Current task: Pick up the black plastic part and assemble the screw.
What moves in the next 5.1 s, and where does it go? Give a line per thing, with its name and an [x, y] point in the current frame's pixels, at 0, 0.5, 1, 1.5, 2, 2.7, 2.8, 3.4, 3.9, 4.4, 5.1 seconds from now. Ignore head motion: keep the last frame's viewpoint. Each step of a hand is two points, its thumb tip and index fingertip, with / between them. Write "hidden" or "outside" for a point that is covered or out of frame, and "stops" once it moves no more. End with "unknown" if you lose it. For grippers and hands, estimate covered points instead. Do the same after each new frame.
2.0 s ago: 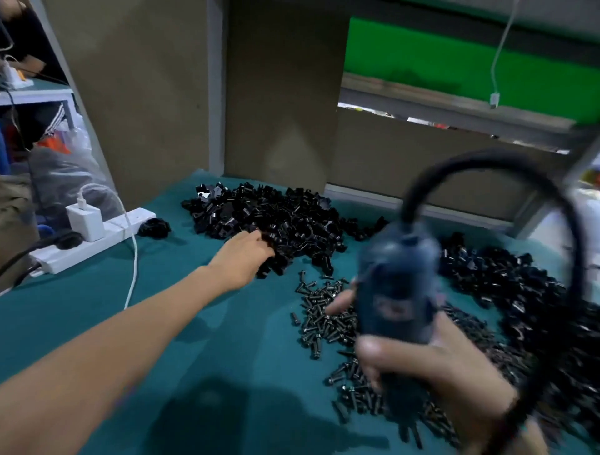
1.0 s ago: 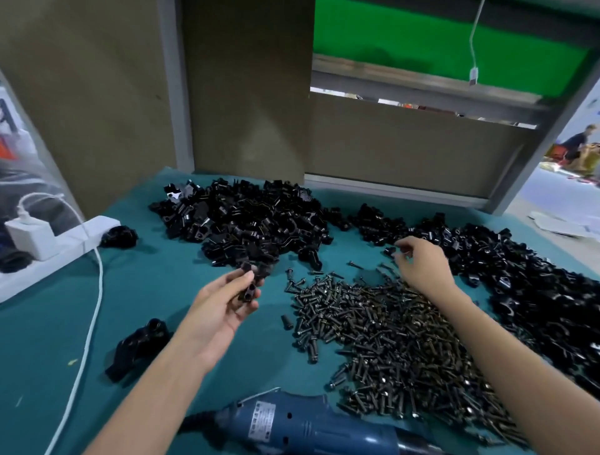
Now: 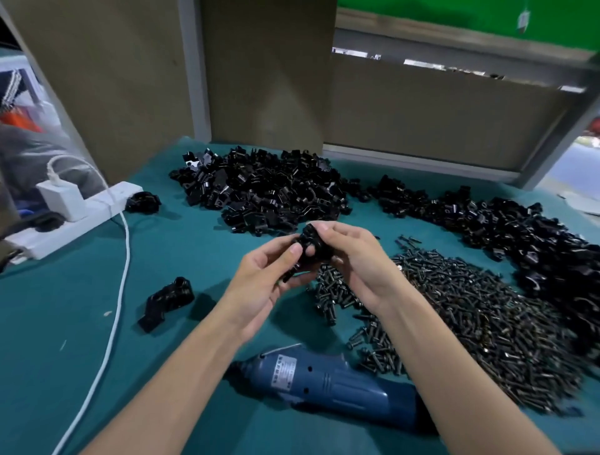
black plastic bracket: [300, 260] [299, 269] [272, 258] [265, 256] [260, 252] [262, 256] [263, 257] [259, 254] [262, 255] [270, 262] [263, 256]
black plastic clamp cap: [316, 243] [316, 255] [285, 247] [278, 246] [273, 242] [274, 246] [275, 247] [271, 243] [275, 245] [283, 251] [275, 244]
left hand: [300, 248]/[311, 236] [304, 255]/[318, 247] [273, 240]/[283, 241] [267, 238]/[278, 237] [260, 237]/[270, 237] [262, 239]/[270, 242] [263, 239]/[270, 242] [260, 234]/[267, 237] [261, 236]/[271, 236] [272, 241]/[276, 242] [266, 237]/[269, 238]
right hand: [314, 226]/[302, 228] [317, 234]/[306, 247] [335, 244]/[325, 241] [363, 254]/[347, 259] [336, 249]/[315, 245] [301, 255]/[303, 246] [300, 248]/[303, 240] [285, 231]/[283, 235] [305, 245]/[318, 250] [272, 227]/[281, 229] [305, 234]/[312, 238]

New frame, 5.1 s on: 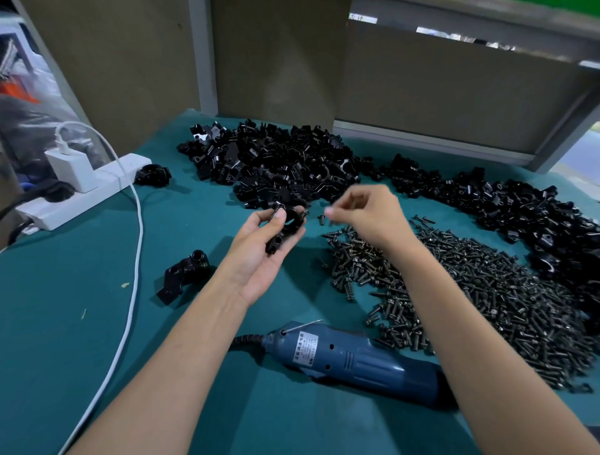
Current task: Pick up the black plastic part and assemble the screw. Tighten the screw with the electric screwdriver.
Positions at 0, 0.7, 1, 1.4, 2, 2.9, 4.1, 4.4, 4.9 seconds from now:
blue electric screwdriver: [362, 365] [362, 365] [362, 365] [362, 365] [362, 365] [362, 365] [473, 224] [452, 245] [454, 245]
black plastic bracket: [280, 232] [285, 236] [285, 235] [285, 237] [294, 239] [288, 235] [287, 239] [297, 253] [305, 261]
black plastic clamp cap: [292, 220] [297, 226] [297, 225] [299, 226] [308, 231] [301, 227] [299, 240] [309, 256] [318, 265]
dark metal screw: [278, 206] hidden hidden hidden hidden hidden [296, 227] [308, 242] [311, 250]
dark metal screw: hidden hidden hidden hidden [336, 212] [312, 222] [311, 243] hidden hidden
left hand: [284, 212]/[287, 213] [289, 218]/[291, 216] [289, 217]/[292, 218] [289, 217]/[293, 218] [300, 221]/[299, 220] [293, 218]/[294, 216] [309, 255]/[301, 232] [313, 275]/[315, 246] [322, 284]/[327, 253]
right hand: [323, 210]/[330, 215] [368, 279]/[363, 277] [370, 272]/[369, 268] [324, 288]/[330, 267] [348, 209]/[337, 204] [345, 248]/[334, 238] [507, 209]/[499, 225] [465, 212]/[458, 226] [465, 214]/[457, 225]

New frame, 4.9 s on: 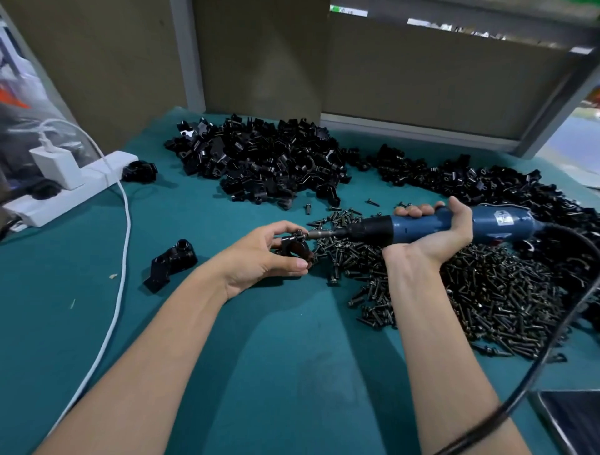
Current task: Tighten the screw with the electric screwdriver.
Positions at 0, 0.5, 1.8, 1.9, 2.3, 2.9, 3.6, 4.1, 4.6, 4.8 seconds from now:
blue electric screwdriver: [431, 226] [435, 222] [430, 226] [431, 226] [432, 225] [437, 223] [446, 222] [439, 222] stops
black plastic bracket: [289, 248] [289, 255] [290, 257] [290, 257] [291, 259] [298, 261] [279, 245] stops
black plastic clamp cap: [301, 250] [301, 258] [303, 261] [303, 261] [305, 262] [311, 263] [294, 246] stops
dark metal screw: [294, 236] [297, 246] [296, 249] [296, 249] [297, 249] [300, 252] [286, 233] stops
left hand: [305, 269]/[310, 239] [307, 277]/[311, 253] [309, 280]/[311, 258] [309, 280]/[311, 258] [312, 282]/[312, 259] [313, 281]/[316, 262] [297, 267]/[301, 244] [300, 270]/[303, 241] stops
right hand: [440, 195]/[433, 206] [438, 192]/[430, 204] [436, 195]/[430, 208] [435, 195]/[429, 208] [436, 195]/[429, 209] [443, 195]/[433, 205] [453, 195]/[444, 202] [444, 193]/[436, 201] stops

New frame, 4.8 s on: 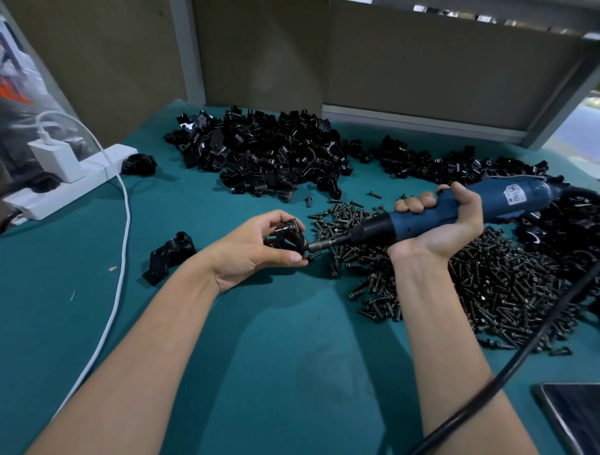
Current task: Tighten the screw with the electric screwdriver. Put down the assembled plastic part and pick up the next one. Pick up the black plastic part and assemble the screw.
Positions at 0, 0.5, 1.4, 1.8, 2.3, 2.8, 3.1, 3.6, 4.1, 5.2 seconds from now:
blue electric screwdriver: [437, 213] [435, 214] [436, 217] [437, 216] [457, 205] [393, 236] [396, 340] [410, 359] stops
black plastic bracket: [280, 237] [282, 239] [285, 238] [285, 237] [298, 252] [243, 220] [238, 227] [230, 242] stops
black plastic clamp cap: [295, 238] [297, 240] [299, 239] [299, 239] [310, 254] [269, 257] [248, 258] [216, 259] [216, 259] hidden
black plastic bracket: hidden hidden hidden hidden hidden hidden hidden hidden [272, 174] [311, 236]
left hand: [300, 263]/[303, 235] [302, 265]/[302, 236] [309, 263]/[311, 235] [310, 263]/[312, 236] [310, 277]/[326, 246] [248, 225]/[247, 208] [256, 205]/[240, 216] [223, 184]/[227, 181] [262, 156]/[270, 157] [320, 236]/[323, 219]
right hand: [445, 185]/[436, 194] [442, 186]/[434, 197] [442, 188]/[434, 198] [442, 189]/[433, 197] [467, 184]/[443, 179] [374, 322]/[376, 271] [347, 363]/[368, 300] [383, 414]/[398, 342] [475, 240]/[486, 226] [405, 173]/[407, 178]

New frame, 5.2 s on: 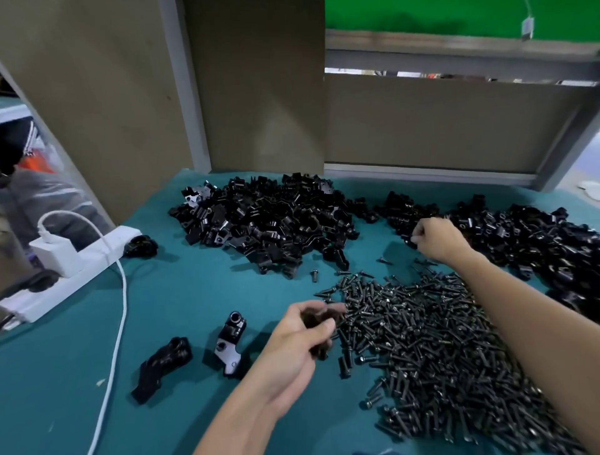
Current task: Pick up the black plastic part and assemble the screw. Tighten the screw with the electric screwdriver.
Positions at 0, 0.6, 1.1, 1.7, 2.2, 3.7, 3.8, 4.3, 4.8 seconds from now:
black plastic bracket: [319, 330] [331, 325] [323, 330] [299, 311] [309, 321] [301, 314] [302, 315] [305, 319] [300, 322]
black plastic clamp cap: [415, 240] [345, 306] [339, 316] [314, 302] [322, 311] [315, 304] [315, 305] [319, 309] [314, 309]
dark metal screw: hidden hidden hidden hidden [342, 291] [306, 286] [306, 286] [311, 289] hidden
left hand: [329, 330]/[331, 309] [335, 322]/[341, 302] [326, 315]/[339, 302] [300, 298]/[309, 291] [314, 307]/[317, 296] [297, 298]/[310, 290] [300, 299]/[312, 291] [306, 303]/[320, 295] [299, 299]/[318, 296]
right hand: [415, 236]/[418, 241] [350, 300]/[334, 309] [342, 309]/[323, 315] [325, 366]/[328, 352] [352, 287]/[340, 285] [342, 292]/[333, 291] [342, 292]/[333, 290] [332, 301]/[331, 298] [388, 414]/[374, 381]

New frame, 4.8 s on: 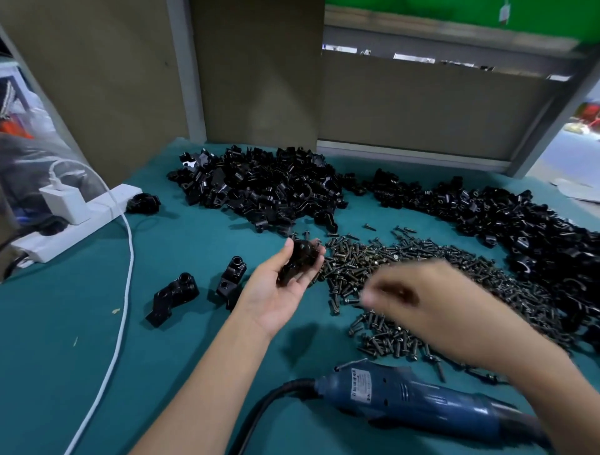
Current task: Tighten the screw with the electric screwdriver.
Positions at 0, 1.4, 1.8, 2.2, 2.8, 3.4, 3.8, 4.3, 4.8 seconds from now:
blue electric screwdriver: [420, 403] [480, 257] [462, 270] [448, 258] [419, 262] [430, 262] stops
black plastic bracket: [294, 264] [310, 266] [315, 282] [305, 283] [288, 285] [293, 288] stops
black plastic clamp cap: [307, 253] [322, 267] [326, 286] [316, 287] [299, 290] [305, 293] stops
dark metal screw: hidden [313, 256] [322, 274] [313, 275] [295, 277] [302, 279] stops
dark metal screw: [318, 247] [333, 272] hidden hidden hidden hidden hidden hidden hidden
left hand: [295, 242]/[310, 244] [333, 286]/[327, 259] [331, 308]/[333, 279] [326, 307]/[325, 277] [304, 310]/[307, 284] [309, 313]/[313, 286] stops
right hand: [366, 305]/[356, 299] [505, 234]/[489, 241] [487, 245]/[468, 251] [466, 230]/[450, 237] [438, 235]/[425, 242] [449, 235]/[435, 244] stops

